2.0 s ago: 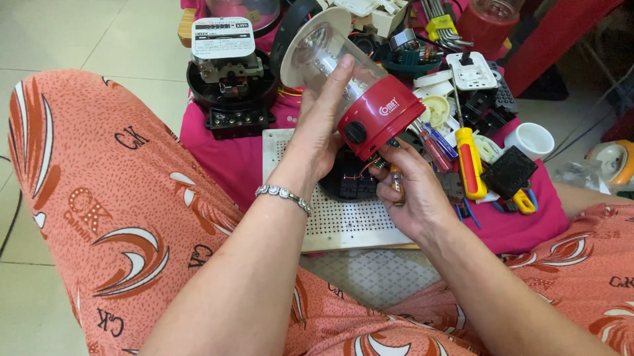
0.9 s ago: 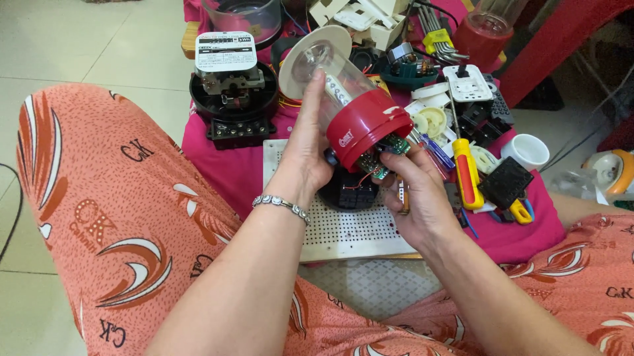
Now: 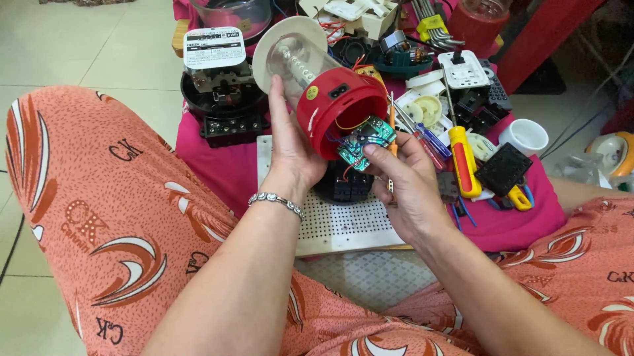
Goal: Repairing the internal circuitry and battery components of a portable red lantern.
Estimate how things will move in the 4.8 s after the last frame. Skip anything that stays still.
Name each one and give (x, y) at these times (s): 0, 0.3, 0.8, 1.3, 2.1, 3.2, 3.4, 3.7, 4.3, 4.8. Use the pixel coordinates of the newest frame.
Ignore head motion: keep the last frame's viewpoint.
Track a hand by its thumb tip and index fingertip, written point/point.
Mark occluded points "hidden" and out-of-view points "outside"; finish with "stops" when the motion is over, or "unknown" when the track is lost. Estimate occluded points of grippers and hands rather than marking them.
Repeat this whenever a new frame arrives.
red lantern with clear globe: (323, 91) (319, 91) (317, 89) (309, 86) (323, 96) (326, 95) (325, 92) stops
small green circuit board: (365, 141) (365, 141) (362, 140) (361, 135) (374, 126) (382, 134) (383, 134) (380, 132) (362, 149) (367, 146)
small orange screwdriver: (392, 148) (392, 149) (389, 150) (386, 144) (400, 138) (402, 162) (403, 161) (402, 158) (401, 148) (401, 146)
left hand: (274, 68)/(321, 80) (262, 64)/(310, 75) (258, 65)/(314, 74) (251, 66)/(315, 73) (282, 76)/(329, 87) (298, 76)/(330, 99) (300, 70)/(333, 92) (296, 68)/(331, 85) (290, 69)/(322, 83) (290, 71)/(321, 83)
right hand: (365, 146)/(380, 137) (365, 151)/(380, 137) (360, 154)/(377, 138) (357, 156)/(374, 139) (372, 138)/(387, 131) (382, 142)/(395, 145) (381, 143)/(396, 146) (381, 143)/(391, 142) (366, 158)/(384, 142) (366, 160)/(382, 141)

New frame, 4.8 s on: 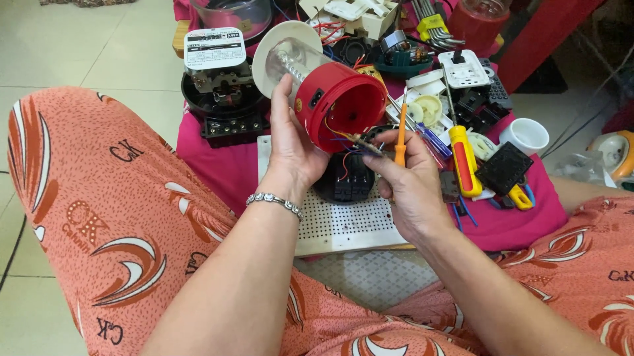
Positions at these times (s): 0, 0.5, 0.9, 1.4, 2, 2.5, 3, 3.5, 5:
small green circuit board: (367, 146) (375, 131) (367, 127) (365, 126) (365, 128) (371, 127) (360, 119) (343, 116) (315, 141)
small orange screwdriver: (400, 146) (400, 145) (388, 162) (392, 140) (392, 136) (399, 132) (398, 126) (383, 127) (337, 161)
left hand: (289, 71)/(321, 84) (292, 68)/(325, 82) (297, 76)/(328, 76) (301, 73)/(326, 73) (312, 59)/(301, 81) (314, 72)/(325, 81) (278, 76)/(333, 76) (276, 84)/(324, 74) (276, 90)/(324, 86)
right hand: (366, 160)/(381, 141) (375, 150)/(380, 134) (374, 141)/(374, 139) (369, 141)/(373, 139) (361, 137)/(374, 140) (375, 137)/(379, 135) (364, 142)/(377, 134) (350, 147)/(369, 136) (326, 165)/(324, 141)

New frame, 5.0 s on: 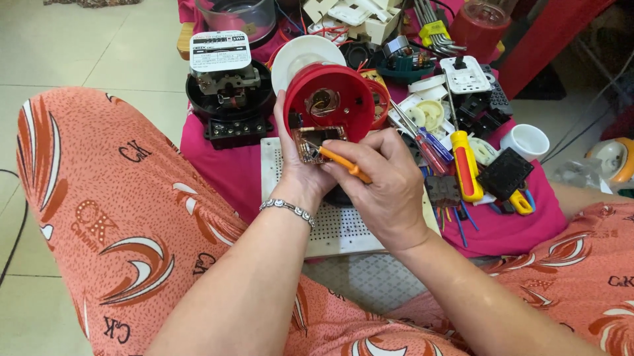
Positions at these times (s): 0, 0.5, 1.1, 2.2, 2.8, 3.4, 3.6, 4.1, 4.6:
small green circuit board: (321, 142) (326, 144) (324, 143) (325, 138) (327, 139) (330, 139) stops
small orange screwdriver: (342, 162) (340, 170) (340, 173) (366, 143) stops
right hand: (331, 166)/(330, 143) (335, 171)/(328, 150) (339, 172)/(329, 147) (342, 165)/(357, 130) (344, 164)/(365, 135) (347, 162)/(363, 137) stops

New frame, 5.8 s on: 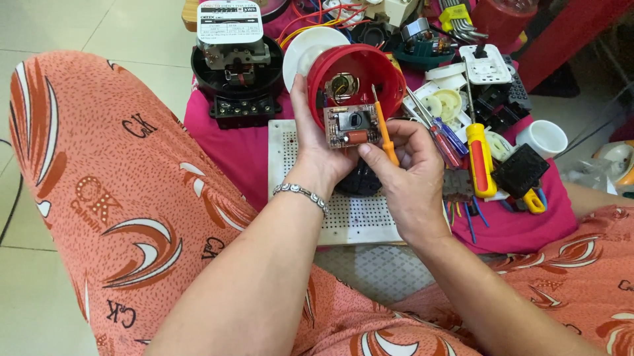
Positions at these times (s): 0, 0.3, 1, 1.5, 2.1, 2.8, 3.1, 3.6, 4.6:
red lantern with clear globe: (346, 79) (344, 78) (339, 79) (339, 78) (343, 80) (351, 76) (353, 78) (351, 83) (360, 75)
small green circuit board: (352, 126) (351, 125) (346, 126) (346, 125) (352, 125) (352, 118) (352, 119) (354, 118) (398, 114)
small orange screwdriver: (384, 133) (405, 133) (386, 148) (386, 148) (390, 152) (396, 158) stops
left hand: (297, 76)/(346, 71) (290, 68)/(345, 82) (287, 71)/(337, 79) (288, 71)/(338, 80) (287, 63)/(341, 76) (294, 51)/(355, 69) (292, 54)/(354, 73) (299, 71)/(351, 66) (327, 47)/(363, 68)
right hand: (366, 152)/(380, 129) (417, 121)/(407, 119) (392, 168)/(394, 151) (397, 164)/(399, 146) (384, 148)/(388, 122) (365, 140)/(364, 111) (362, 137)/(359, 111) (373, 147)/(370, 113) (405, 126)/(414, 124)

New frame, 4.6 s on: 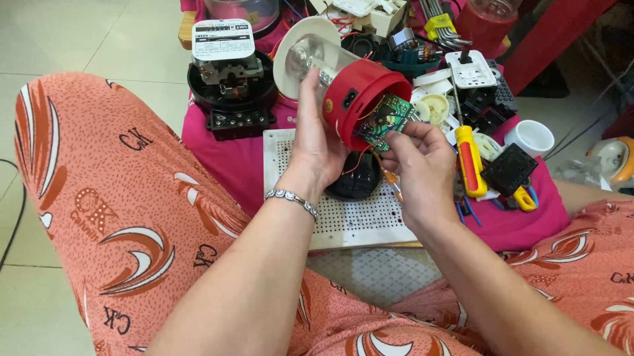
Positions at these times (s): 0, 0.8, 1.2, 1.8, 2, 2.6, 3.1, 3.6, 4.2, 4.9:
red lantern with clear globe: (345, 85) (332, 84) (333, 89) (333, 92) (335, 89) (337, 89) (335, 92) (336, 89) (337, 85) (336, 81)
small green circuit board: (384, 121) (363, 117) (366, 106) (367, 93) (367, 95) (374, 92) (375, 97) (376, 103) (375, 107) (371, 107)
left hand: (311, 61)/(349, 78) (284, 69)/(331, 77) (285, 65)/(333, 79) (290, 72)/(336, 80) (291, 70)/(337, 78) (298, 73)/(341, 74) (305, 65)/(342, 82) (315, 56)/(342, 79) (315, 64)/(343, 77) (303, 63)/(340, 70)
right hand: (391, 131)/(400, 129) (377, 132)/(389, 122) (377, 122)/(389, 112) (378, 109)/(386, 94) (379, 109)/(386, 96) (385, 109)/(393, 93) (386, 109)/(395, 96) (383, 117)/(394, 108) (383, 125)/(391, 114) (378, 128)/(386, 104)

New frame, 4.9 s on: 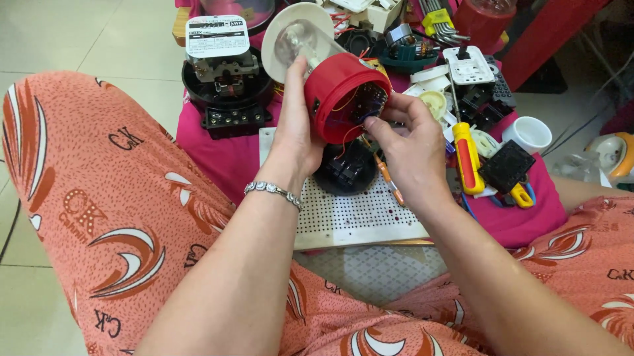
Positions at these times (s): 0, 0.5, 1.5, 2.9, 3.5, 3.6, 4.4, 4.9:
small green circuit board: (367, 104) (366, 119) (361, 120) (366, 129) (368, 133) (368, 131) (360, 129) (360, 126)
left hand: (297, 60)/(335, 67) (315, 65)/(341, 75) (315, 51)/(346, 72) (307, 61)/(350, 75) (304, 61)/(342, 70) (302, 61)/(341, 69) (318, 47)/(350, 75) (309, 59)/(350, 72)
right hand: (374, 125)/(382, 101) (370, 133)/(374, 122) (366, 128)/(377, 134) (375, 134)/(389, 118) (377, 136)/(389, 120) (377, 136)/(388, 121) (360, 133)/(383, 124) (370, 133)/(382, 119)

